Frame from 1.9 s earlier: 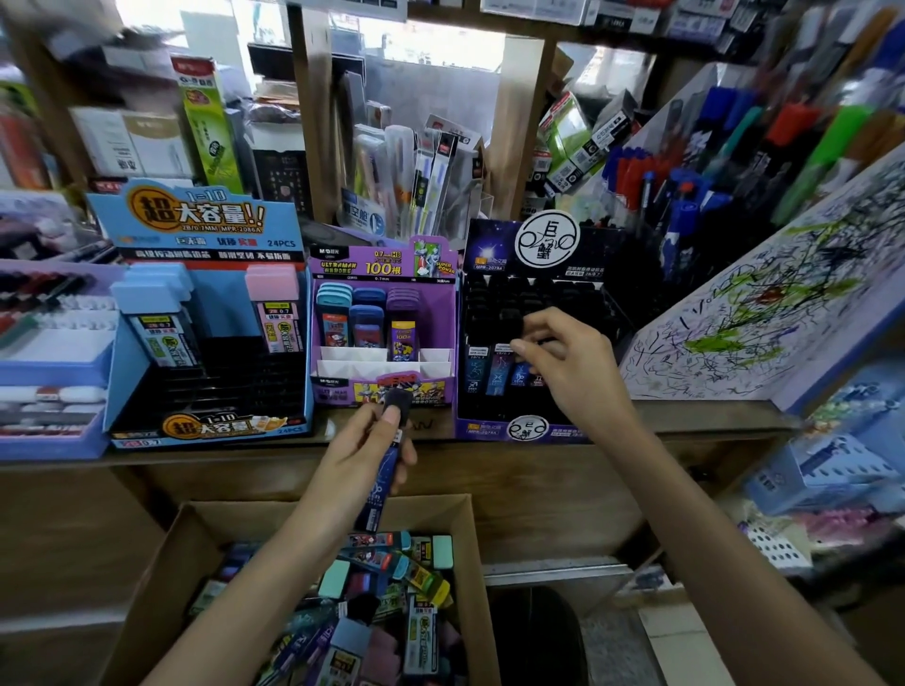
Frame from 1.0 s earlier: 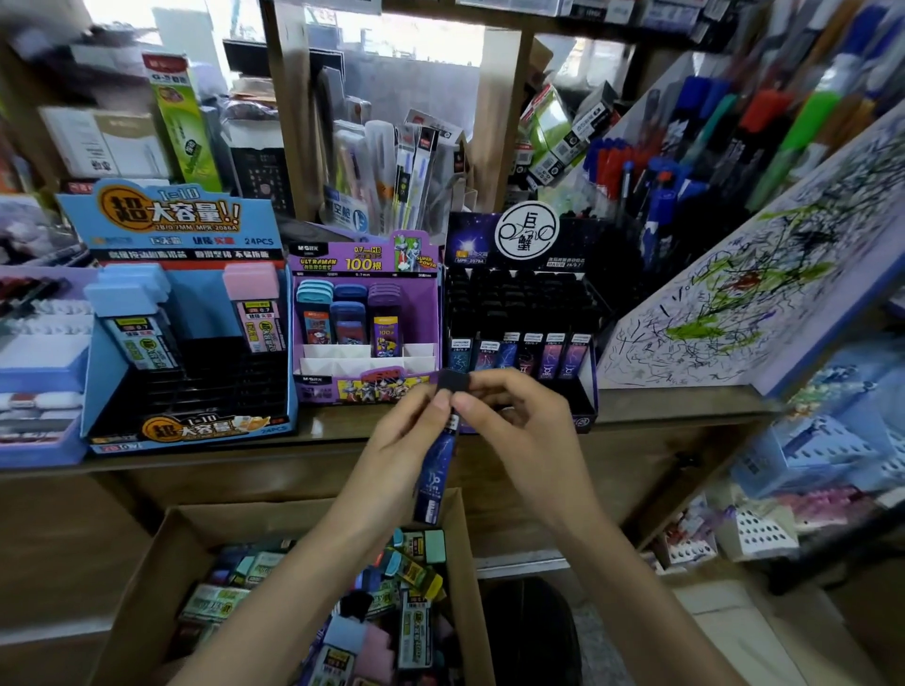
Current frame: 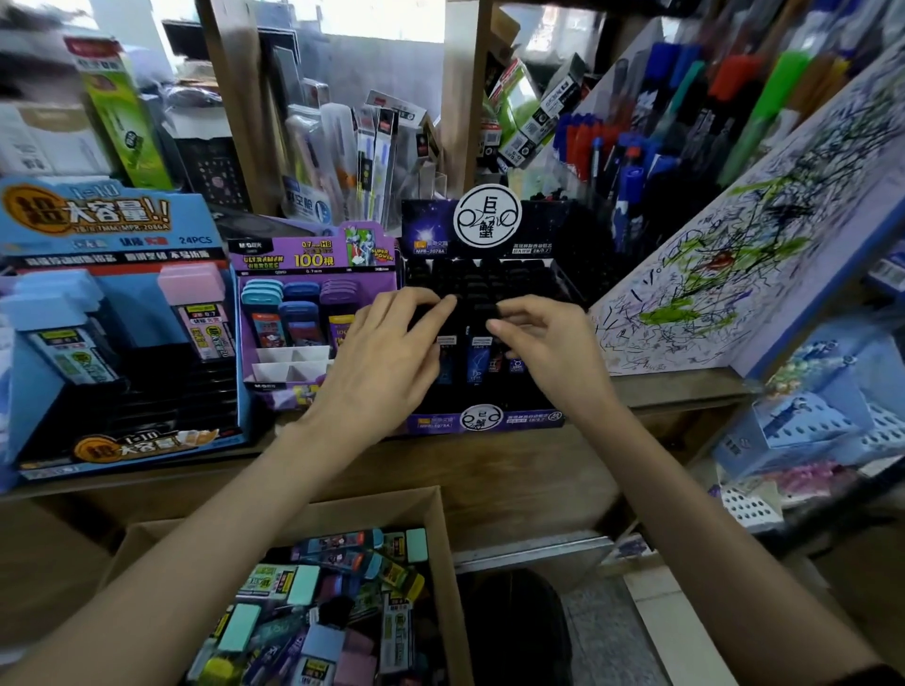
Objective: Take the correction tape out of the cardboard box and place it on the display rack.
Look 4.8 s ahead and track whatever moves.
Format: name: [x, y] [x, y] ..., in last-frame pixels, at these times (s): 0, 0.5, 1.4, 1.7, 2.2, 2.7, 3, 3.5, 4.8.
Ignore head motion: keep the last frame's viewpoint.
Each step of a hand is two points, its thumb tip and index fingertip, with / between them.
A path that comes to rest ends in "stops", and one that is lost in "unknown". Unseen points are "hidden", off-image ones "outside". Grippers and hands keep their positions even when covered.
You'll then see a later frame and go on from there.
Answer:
teal cartoon case: [344, 542] [344, 542] [344, 542] [333, 559] [349, 562] [313, 587] [306, 540] [279, 503] [355, 398]
teal cartoon case: hidden hidden hidden hidden [352, 569] [320, 616] [303, 569] [287, 533] [271, 447]
wide case with mint cap: [277, 583] [277, 583] [277, 583] [199, 629] [202, 611] [189, 573] [182, 611] [173, 593] [160, 487]
left hand: [430, 348]/[444, 297] [369, 413]/[383, 378] [230, 656]/[230, 603] [246, 649]/[251, 598] [250, 616]/[242, 602] [265, 551]/[274, 539] [269, 552]/[294, 551] [277, 524]/[297, 496] [258, 438]/[273, 410]
right hand: [489, 320]/[489, 306] [488, 366]/[485, 355] [358, 566]/[357, 526] [344, 578]/[346, 536] [358, 575]/[362, 558] [329, 590]/[325, 600] [316, 542]/[324, 525] [291, 477]/[301, 459] [367, 307]/[369, 348]

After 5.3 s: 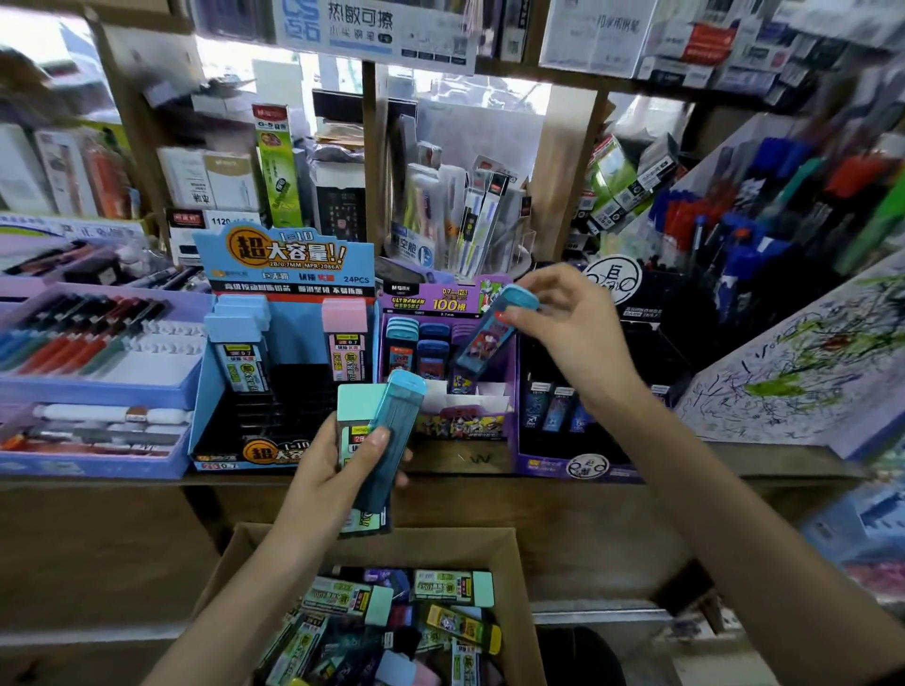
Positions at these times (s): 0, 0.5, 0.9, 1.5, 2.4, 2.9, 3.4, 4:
teal cartoon case: [491, 332] [418, 332] [411, 323] [395, 354] [383, 341] [383, 341] [383, 341] hidden
teal cartoon case: [389, 441] [367, 441] [352, 453] [356, 457] [394, 402] [388, 421] [381, 418] [402, 352]
wide case with mint cap: [359, 458] [339, 458] [323, 471] [326, 475] [345, 471] [352, 433] [351, 469] [304, 482]
left hand: [384, 432]/[390, 412] [361, 432]/[368, 410] [342, 444]/[351, 421] [347, 447]/[353, 428] [346, 430]/[367, 415] [410, 464]/[359, 392] [370, 448]/[376, 418] [306, 451]/[321, 441]
right hand: [500, 313]/[514, 292] [434, 315]/[443, 296] [419, 300]/[419, 286] [400, 333]/[401, 315] [404, 355]/[400, 344] [396, 365]/[399, 356] [391, 378]/[384, 366] [405, 333]/[403, 311]

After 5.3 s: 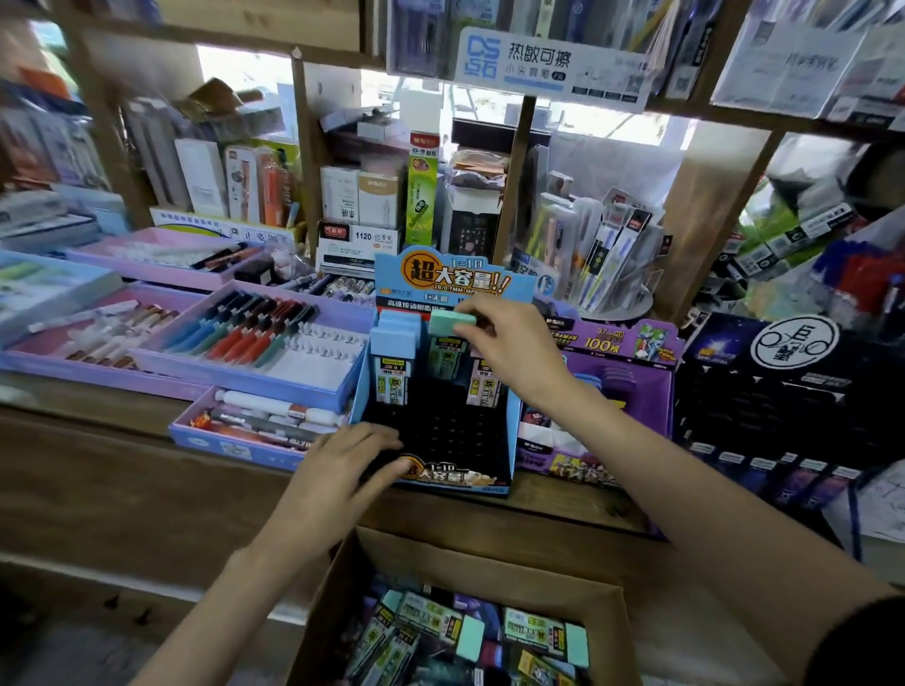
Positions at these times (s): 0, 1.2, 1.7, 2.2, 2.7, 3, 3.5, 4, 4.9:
wide case with light blue cap: outside outside outside outside outside outside [580, 631] [454, 491] [381, 462]
wide case with pink cap: hidden outside outside outside outside outside [583, 577] [575, 398] [490, 375]
wide case with pink cap: hidden hidden hidden hidden outside outside [513, 661] [432, 533] [387, 515]
left hand: [411, 460]/[403, 449] [430, 581]/[431, 565] outside outside outside [509, 678]/[518, 638] [523, 584]/[522, 536] [427, 482]/[441, 458] [382, 468]/[393, 439]
right hand: [454, 324]/[454, 315] [522, 540]/[517, 536] outside outside outside [550, 659]/[543, 615] [559, 534]/[560, 531] [584, 355]/[578, 357] [481, 350]/[478, 333]

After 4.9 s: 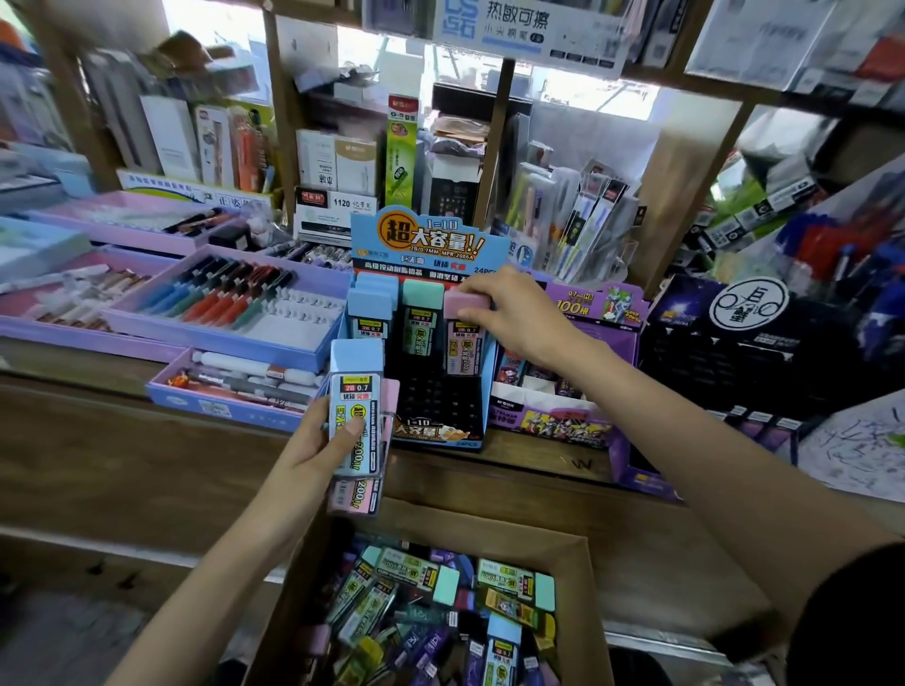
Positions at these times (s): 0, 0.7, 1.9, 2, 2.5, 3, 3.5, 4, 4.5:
wide case with light blue cap: [355, 407] [366, 405] [366, 337] stops
wide case with pink cap: [363, 464] [353, 476] [295, 450] [301, 452] [406, 432] [487, 324] [465, 339] stops
left hand: [359, 420]/[369, 394] [366, 419]/[372, 390] [294, 432]/[296, 393] [300, 433]/[303, 396] [410, 410]/[409, 386] [456, 428]/[423, 387] [440, 428]/[423, 385] [440, 428]/[424, 382] [428, 449]/[425, 411]
right hand: [456, 311]/[454, 295] [408, 318]/[411, 314] [370, 316]/[377, 304] [381, 313]/[387, 303] [428, 383]/[428, 372] [515, 301]/[520, 289] [480, 311]/[475, 295] [488, 347]/[475, 309] [494, 342]/[483, 317]

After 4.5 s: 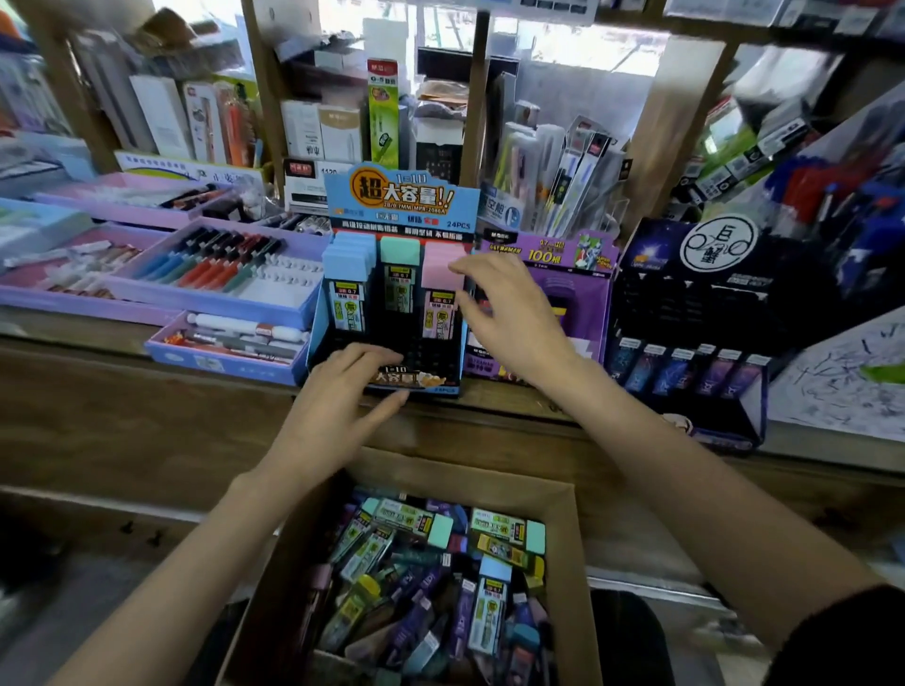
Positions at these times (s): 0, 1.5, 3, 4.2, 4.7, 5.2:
yellow cartoon case: [508, 553] [473, 607] [491, 614] [525, 506] [511, 478] [623, 308]
yellow cartoon case: [349, 612] [359, 606] [438, 598] [453, 524] [439, 485] [455, 431]
wide case with light blue cap: [489, 605] [489, 605] [489, 605] [462, 509] [448, 480] [463, 435]
dark green slim case with black cap: hidden hidden hidden hidden [443, 563] [452, 516]
left hand: [403, 391]/[400, 358] [363, 616]/[363, 594] [440, 554]/[434, 580] [471, 482]/[473, 476] [474, 476]/[465, 447] [477, 419]/[478, 405]
right hand: [462, 288]/[452, 265] [476, 618]/[475, 575] [479, 622]/[493, 587] [523, 501]/[508, 505] [535, 472]/[522, 461] [635, 281]/[648, 283]

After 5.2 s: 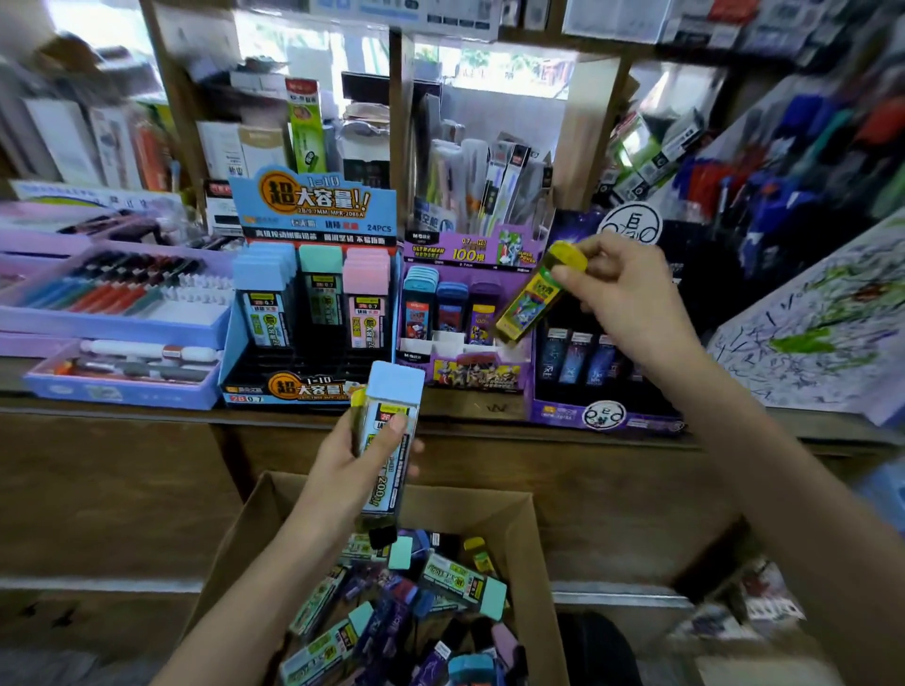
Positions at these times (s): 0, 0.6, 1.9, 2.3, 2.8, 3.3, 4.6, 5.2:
yellow cartoon case: [539, 293] [513, 315] [507, 311] [507, 311] [507, 311] [507, 311] hidden hidden
yellow cartoon case: [358, 424] [340, 425] [164, 445] [113, 468] [132, 451] [150, 422] [512, 306] [519, 300]
wide case with light blue cap: [386, 438] [369, 442] [280, 274] [235, 294] [242, 306] [259, 313] stops
dark green slim case with black cap: [380, 530] [363, 534] [179, 526] [122, 549] [139, 533] [144, 510] [374, 406] [475, 343]
left hand: [400, 421]/[406, 409] [381, 417]/[393, 416] [167, 396]/[186, 380] [127, 429]/[131, 424] [145, 413]/[156, 403] [165, 383]/[188, 372] [387, 347]/[401, 352] [450, 305]/[447, 300]
right hand: [550, 268]/[560, 267] [511, 289]/[513, 273] [290, 234]/[292, 223] [234, 261]/[238, 242] [236, 275]/[243, 252] [259, 275]/[258, 245] [522, 276]/[525, 270] [513, 367]/[511, 351]

